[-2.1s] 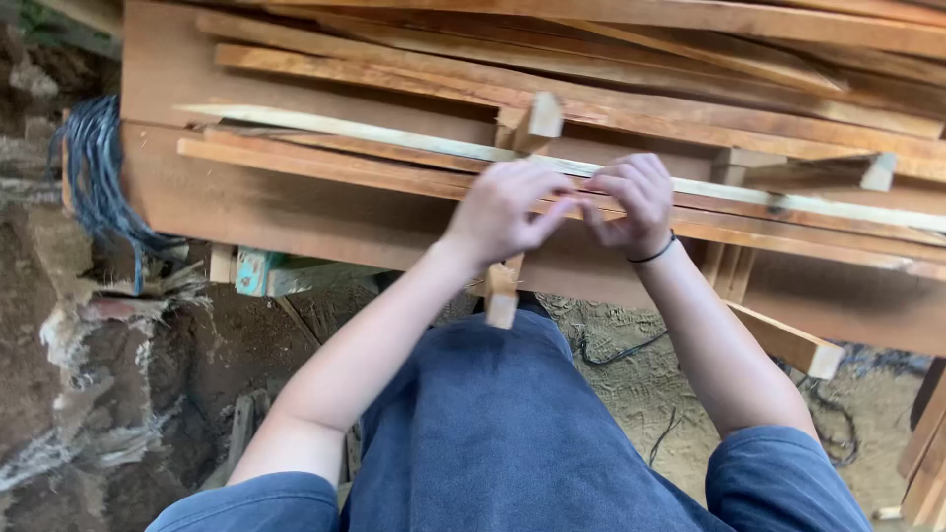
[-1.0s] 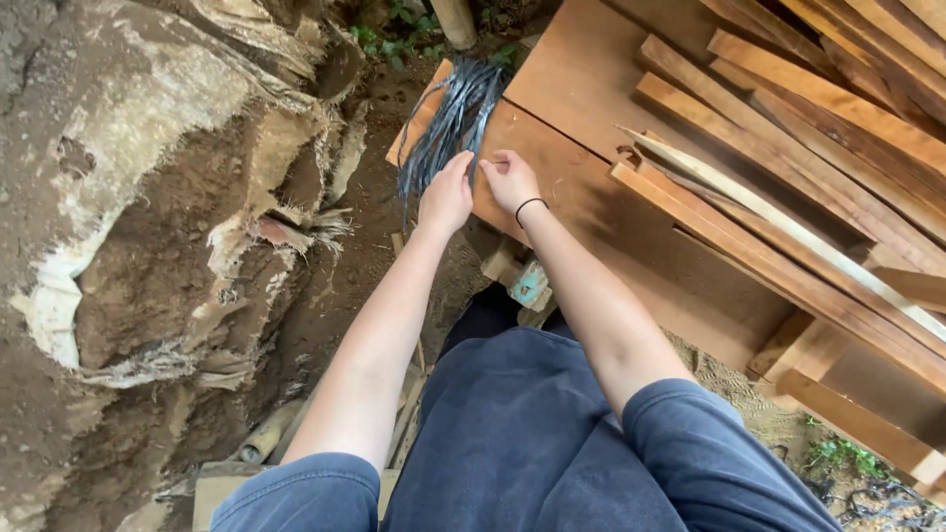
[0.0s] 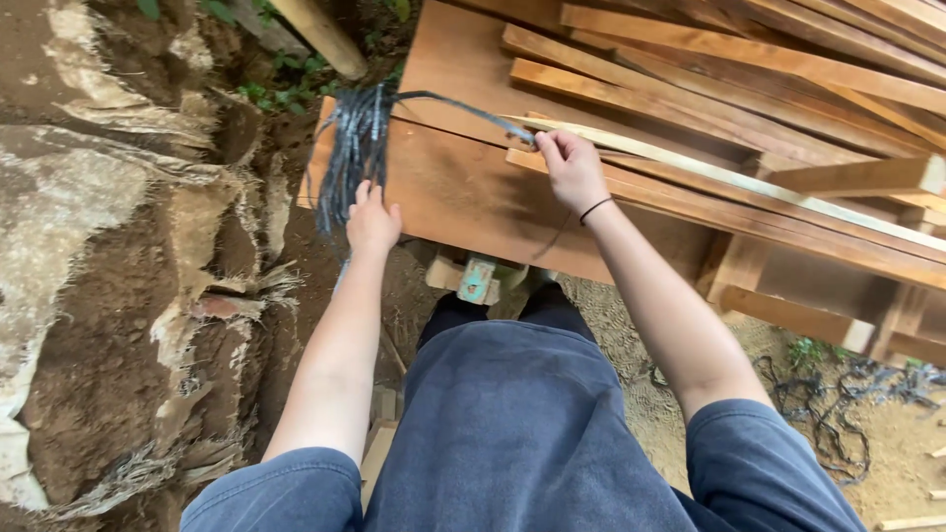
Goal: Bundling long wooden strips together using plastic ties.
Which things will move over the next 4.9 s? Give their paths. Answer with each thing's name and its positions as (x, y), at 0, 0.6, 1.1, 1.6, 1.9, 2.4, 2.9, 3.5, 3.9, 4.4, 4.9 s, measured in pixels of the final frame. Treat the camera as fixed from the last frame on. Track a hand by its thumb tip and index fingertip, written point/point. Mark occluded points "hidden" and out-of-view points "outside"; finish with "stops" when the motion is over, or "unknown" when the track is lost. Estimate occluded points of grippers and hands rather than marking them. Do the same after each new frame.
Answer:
dark grey plastic tie: (480, 114) (603, 129) hidden hidden hidden (667, 268) (717, 182) (712, 221) (709, 216) stops
left hand: (397, 209)/(379, 192) (525, 225)/(535, 230) (603, 238)/(639, 218) (617, 231)/(649, 218) (629, 242)/(628, 235) (668, 244)/(676, 243) (726, 199)/(710, 226) (755, 181)/(725, 181) (718, 207)/(710, 190) (690, 206)/(689, 209) (723, 193)/(713, 186)
right hand: (541, 135)/(531, 146) (683, 151)/(672, 151) (685, 185)/(679, 187) (698, 181)/(690, 180) (696, 179)/(689, 175) (725, 179)/(731, 189) (721, 199)/(712, 192) (707, 218)/(708, 223) (728, 198)/(725, 210) (747, 185)/(735, 193) (727, 178)/(717, 191)

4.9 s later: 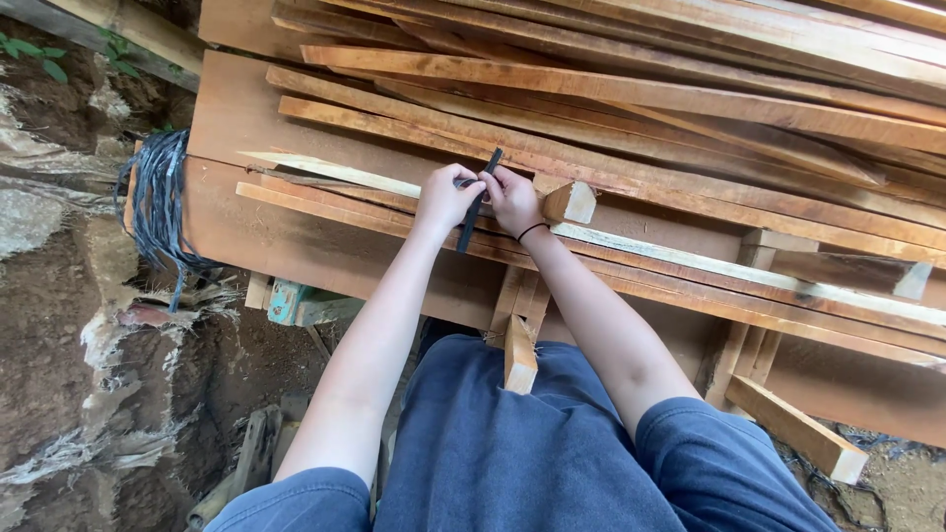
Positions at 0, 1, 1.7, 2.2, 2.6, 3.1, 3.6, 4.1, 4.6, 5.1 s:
dark grey plastic tie: (475, 207) (471, 212) (472, 213) (479, 208) (478, 217) (479, 216) (479, 221) (473, 223) (462, 227) (475, 220)
left hand: (482, 189)/(476, 183) (476, 193)/(477, 191) (474, 185)/(476, 191) (484, 193)/(475, 219) (470, 242)/(477, 262) (461, 205)/(471, 219) (465, 235)/(479, 263) (443, 223)/(452, 231) (471, 185)/(472, 197) (469, 232)/(463, 262)
right hand: (484, 173)/(480, 187) (496, 210)/(485, 209) (486, 204)/(479, 196) (489, 170)/(485, 185) (485, 172)/(488, 175) (492, 151)/(483, 168) (478, 166)/(477, 173) (479, 163)/(475, 171) (474, 166)/(476, 175) (480, 187)/(485, 193)

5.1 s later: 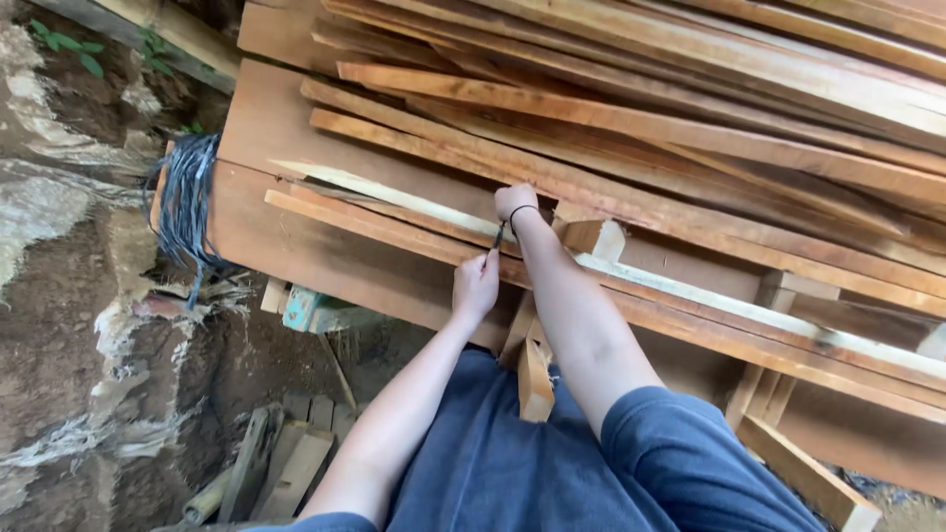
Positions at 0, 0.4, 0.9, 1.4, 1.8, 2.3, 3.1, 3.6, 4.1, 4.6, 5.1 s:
left hand: (495, 251)/(488, 281) (497, 248)/(496, 278) (496, 253)/(493, 283) (497, 253)/(492, 285) (499, 260)/(501, 284) (490, 171)/(481, 177) (480, 209)/(490, 184) (465, 199)/(468, 198) (483, 212)/(490, 210) (491, 206)/(491, 206) (494, 210)/(495, 210)
right hand: (503, 201)/(507, 207) (527, 221)/(528, 200) (499, 192)/(498, 203) (500, 211)/(501, 221) (499, 196)/(493, 206) (491, 201)/(492, 214) (501, 198)/(497, 216) (506, 194)/(499, 202) (502, 196)/(497, 208) (497, 206)/(506, 198) (509, 212)/(503, 207)

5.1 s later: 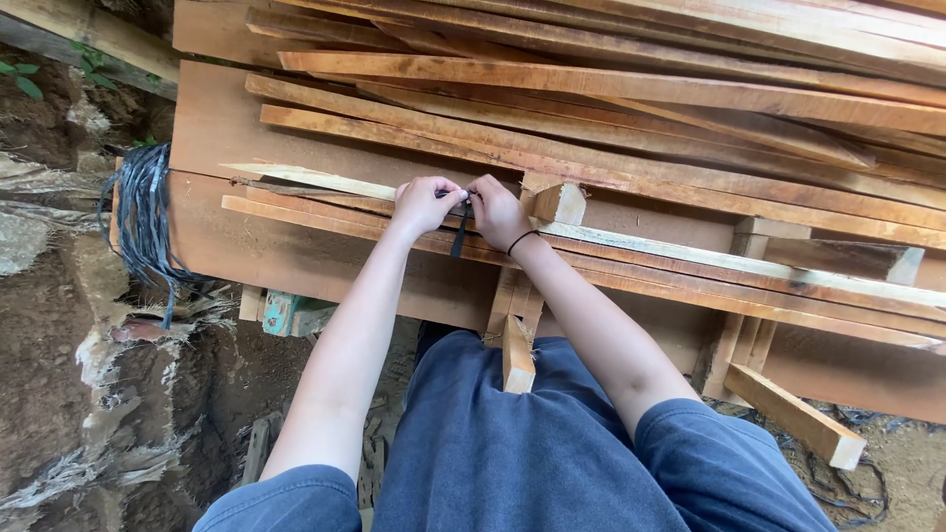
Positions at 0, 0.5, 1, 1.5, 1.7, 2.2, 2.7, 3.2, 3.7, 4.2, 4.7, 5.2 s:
dark grey plastic tie: hidden hidden hidden hidden hidden hidden hidden hidden (176, 216) (256, 225) (407, 229) (717, 339)
left hand: (459, 197)/(460, 197) (458, 199)/(460, 202) (462, 192)/(462, 194) (467, 173)/(460, 186) (457, 164)/(445, 161) (466, 137)/(453, 148) (282, 175)/(284, 168) (162, 234)/(164, 230) (177, 224)/(175, 219) (277, 261)/(280, 259) (334, 200)/(341, 197) (707, 277)/(707, 273)
right hand: (472, 197)/(466, 192) (470, 198)/(465, 195) (463, 209)/(477, 208) (473, 195)/(484, 202) (469, 217)/(474, 218) (472, 204)/(480, 205) (341, 187)/(345, 180) (217, 225)/(223, 223) (224, 222)/(229, 222) (211, 168)/(211, 173) (350, 155)/(342, 142) (707, 281)/(690, 272)

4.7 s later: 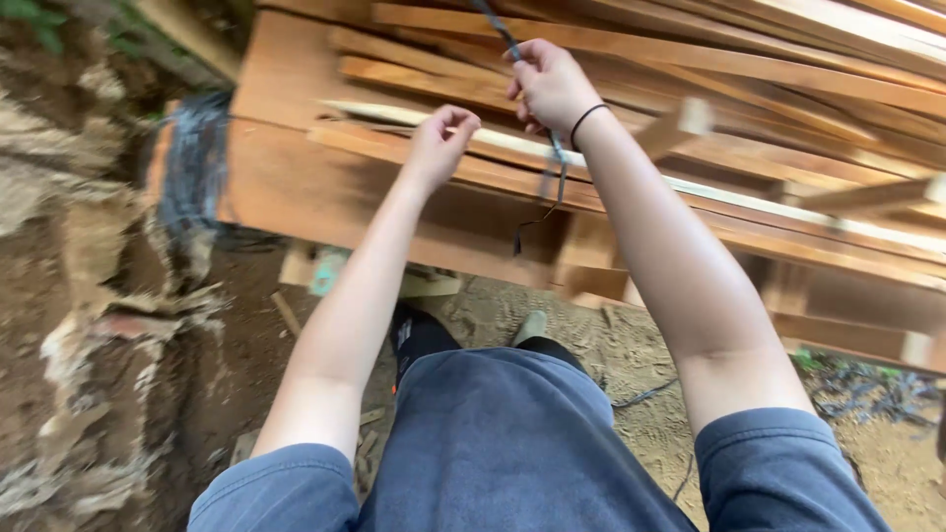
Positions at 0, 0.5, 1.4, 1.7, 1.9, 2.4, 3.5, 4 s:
dark grey plastic tie: (556, 145) (825, 251) (683, 291) (746, 205) (765, 249) (780, 233) (775, 191) (790, 209)
left hand: (473, 123)/(476, 123) (842, 178)/(836, 180) (743, 204)/(713, 208) (787, 170)/(779, 181) (791, 167)/(790, 175) (768, 174)/(770, 180) (778, 190)/(759, 199) (789, 191)/(782, 195)
right hand: (521, 66)/(508, 58) (812, 203)/(792, 199) (676, 288)/(669, 294) (699, 273)/(687, 280) (766, 266)/(755, 273) (807, 226)/(795, 210) (798, 192)/(789, 196) (804, 191)/(793, 192)

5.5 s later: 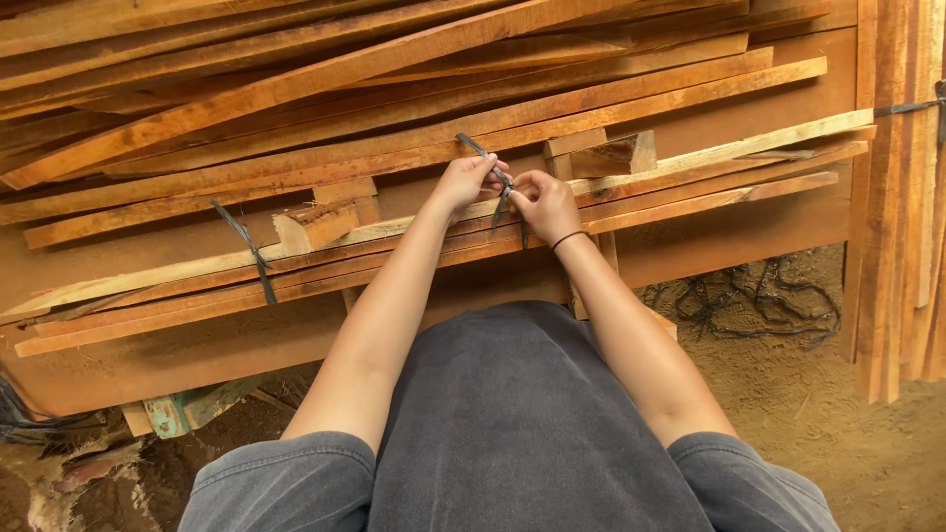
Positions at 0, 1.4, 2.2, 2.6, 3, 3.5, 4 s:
dark grey plastic tie: (506, 194) (515, 209) (506, 207) (508, 183) (514, 175) (519, 189) (519, 190)
left hand: (491, 156)/(505, 166) (513, 144)/(512, 166) (494, 154)/(498, 159) (479, 136)/(495, 154) (515, 154)/(533, 160) (499, 192)/(507, 188) (513, 187)/(514, 180)
right hand: (511, 199)/(511, 186) (515, 224)/(519, 235) (503, 222)/(506, 229) (514, 172)/(512, 166) (509, 181)/(510, 185) (517, 182)/(510, 182) (522, 191)/(513, 176)

